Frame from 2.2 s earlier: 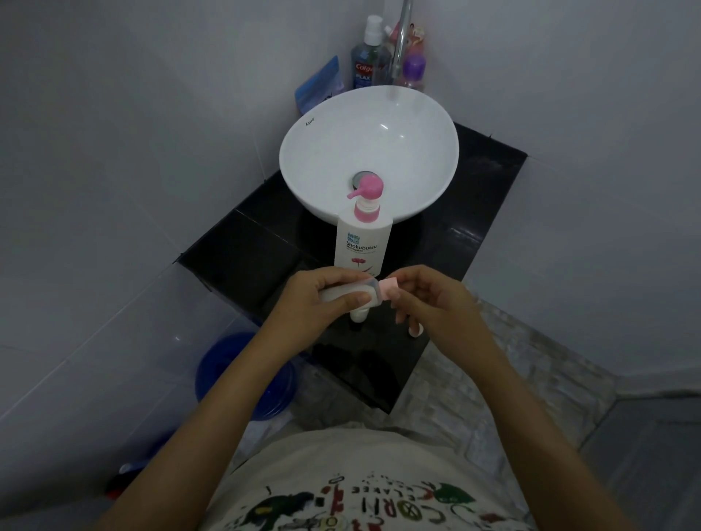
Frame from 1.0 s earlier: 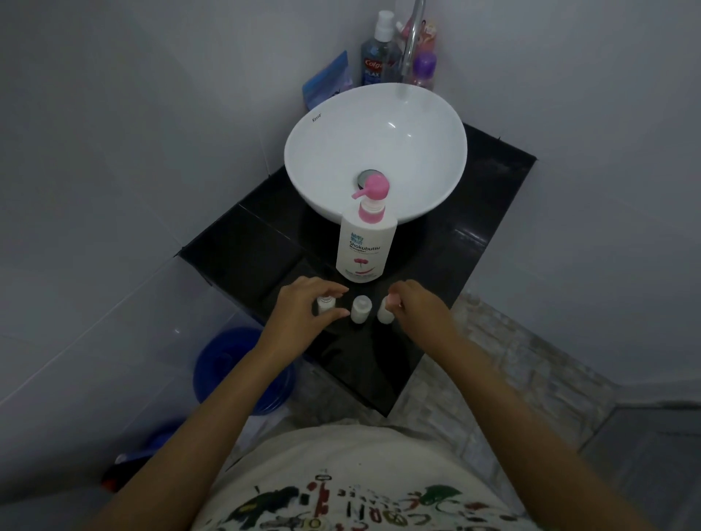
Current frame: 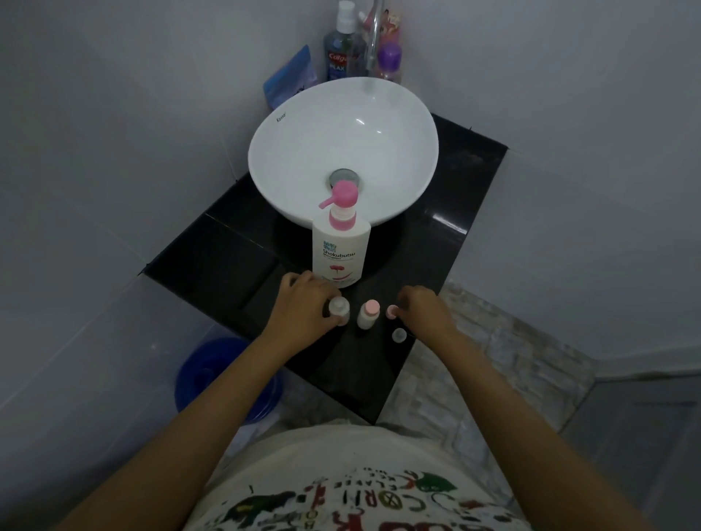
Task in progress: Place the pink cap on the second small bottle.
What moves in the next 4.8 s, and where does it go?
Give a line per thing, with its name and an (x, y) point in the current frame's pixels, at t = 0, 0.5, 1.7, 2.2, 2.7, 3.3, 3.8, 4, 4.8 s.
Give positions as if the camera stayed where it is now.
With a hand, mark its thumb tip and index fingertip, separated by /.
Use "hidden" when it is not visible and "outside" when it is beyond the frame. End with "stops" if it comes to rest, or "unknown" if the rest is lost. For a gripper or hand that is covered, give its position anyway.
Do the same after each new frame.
small travel bottle: (340, 311) (317, 297) (329, 328) (328, 337) (332, 343) (330, 345) stops
small pink cap: (392, 312) (397, 293) (366, 301) (368, 318) (372, 323) (369, 325) (369, 333) stops
left hand: (345, 313)/(341, 298) (318, 295)/(318, 270) (341, 317)/(351, 293) (343, 327)/(351, 301) (350, 330)/(359, 304) (349, 331)/(360, 309) (350, 334)/(356, 312) (347, 332)/(355, 311) (349, 341)/(355, 316)
right hand: (395, 307)/(401, 301) (399, 289)/(402, 292) (376, 306)/(361, 279) (366, 318)/(364, 292) (370, 313)/(368, 312) (370, 314)/(368, 305) (369, 321)/(367, 325) (370, 329)/(365, 312) (365, 324)/(363, 324)

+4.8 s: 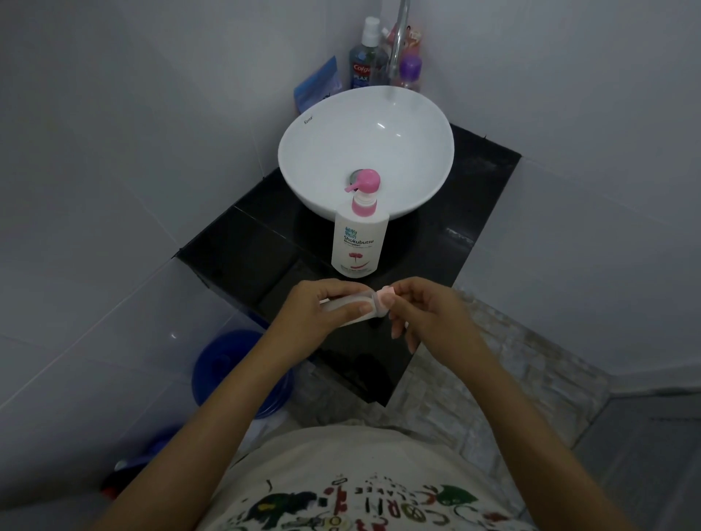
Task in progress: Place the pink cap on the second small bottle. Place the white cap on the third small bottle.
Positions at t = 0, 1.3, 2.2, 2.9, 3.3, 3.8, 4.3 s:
small travel bottle: hidden (323, 298) (326, 293) (322, 293) (337, 299) (345, 300) (346, 301)
small pink cap: (386, 297) (353, 289) stops
small white cap: hidden hidden (411, 323) (411, 296) (377, 271) (385, 284) (388, 289)
left hand: (370, 306)/(374, 288) (315, 303)/(313, 289) (328, 300)/(327, 279) (326, 290)/(326, 266) (343, 289)/(350, 270) (358, 291)/(363, 280) (354, 290)/(364, 281)
right hand: (384, 295)/(381, 297) (355, 291)/(358, 283) (408, 311)/(417, 299) (409, 292)/(410, 289) (379, 278)/(374, 261) (386, 287)/(379, 275) (391, 295)/(380, 275)

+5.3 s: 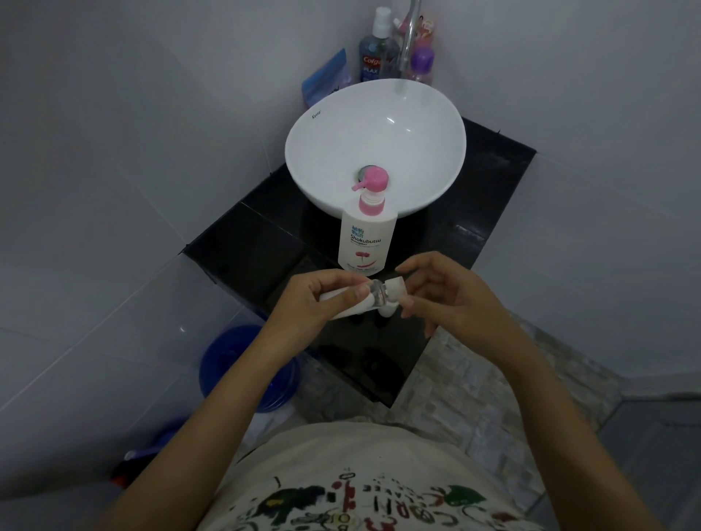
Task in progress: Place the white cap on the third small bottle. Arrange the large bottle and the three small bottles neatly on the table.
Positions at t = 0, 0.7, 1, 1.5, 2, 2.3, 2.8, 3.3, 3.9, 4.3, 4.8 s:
large white pump bottle: (367, 233) (367, 233) (367, 233) (367, 233) (367, 233) (367, 233) (367, 233) (367, 233) (364, 235) (306, 218) (211, 196)
small travel bottle: (354, 300) (352, 302) (349, 299) (347, 301) (346, 314) (324, 307) (330, 297) stops
small white cap: (395, 289) (394, 296) (387, 287) (381, 285) (374, 286) (336, 284) (331, 284) stops
left hand: (365, 290)/(373, 281) (366, 292)/(374, 283) (360, 289)/(370, 280) (358, 294)/(365, 279) (360, 306)/(362, 284) (334, 309)/(330, 286) (335, 304)/(333, 285) (331, 256)/(327, 225) (347, 247)/(347, 225) (292, 232)/(285, 208) (206, 211)/(188, 200)
right hand: (398, 297)/(396, 275) (389, 282)/(388, 289) (384, 290)/(379, 285) (381, 283)/(375, 284) (375, 283)/(369, 283) (381, 292)/(382, 283) (389, 284)/(392, 278) (394, 250)/(403, 228) (381, 248)/(379, 233) (330, 225)/(323, 213) (236, 198)/(223, 186)

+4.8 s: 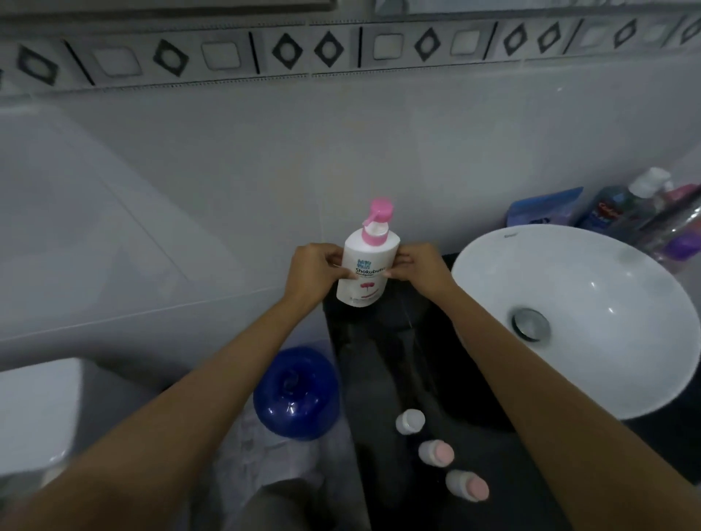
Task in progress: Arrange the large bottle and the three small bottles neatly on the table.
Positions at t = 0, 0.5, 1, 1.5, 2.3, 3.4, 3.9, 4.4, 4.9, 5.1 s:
large white pump bottle: (367, 267) (359, 257) (354, 252) stops
small travel bottle: (432, 452) (432, 452) (432, 452) (432, 452) (432, 452) (421, 429) (373, 310) (364, 301) stops
small travel bottle: (406, 424) (406, 424) (406, 424) (406, 424) (406, 424) (377, 393) (343, 311) (343, 300) stops
small pink cap: (442, 453) (442, 453) (442, 453) (442, 453) (442, 453) (432, 427) (380, 300) (368, 288) stops
small white cap: (413, 419) (413, 419) (413, 419) (413, 419) (413, 419) (381, 380) (344, 300) (342, 288) stops
left hand: (355, 276)/(347, 257) (349, 269)/(340, 254) (343, 264)/(337, 249) (344, 263)/(335, 247) (399, 410)/(411, 381) (378, 404)/(387, 374) (348, 320)/(344, 300) (348, 306)/(340, 291) stops
right hand: (385, 278)/(382, 259) (377, 267)/(377, 255) (373, 261)/(370, 243) (370, 261)/(370, 243) (459, 409)/(474, 394) (424, 431)/(431, 425) (373, 308)/(379, 303) (366, 299)/(369, 294) stops

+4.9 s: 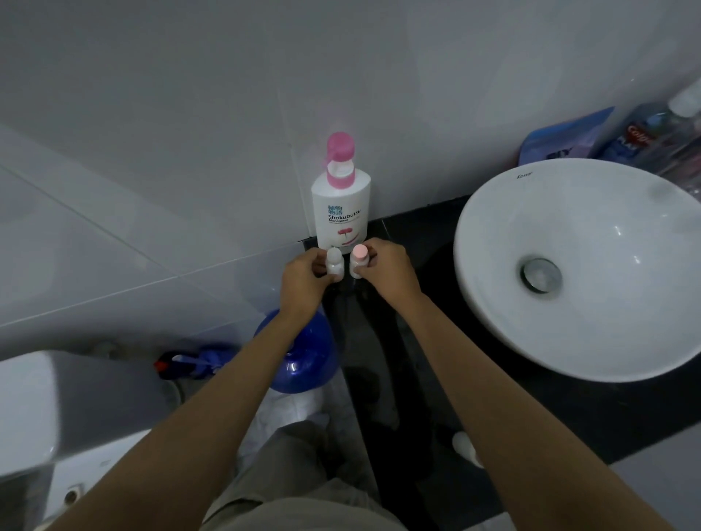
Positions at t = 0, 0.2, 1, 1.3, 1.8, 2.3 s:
small travel bottle: (467, 447) (467, 447) (467, 447) (467, 447) (456, 405) (390, 265)
small pink cap: (486, 456) (486, 456) (486, 456) (486, 456) (477, 409) (399, 252)
left hand: (338, 278)/(332, 261) (338, 277)/(332, 260) (379, 410)/(387, 381) (375, 409)/(370, 383) (367, 409)/(378, 376) (369, 406)/(378, 371)
right hand: (357, 269)/(361, 257) (358, 267)/(362, 257) (465, 391)/(485, 370) (471, 465)/(508, 441) (455, 417)/(468, 403) (390, 271)/(390, 257)

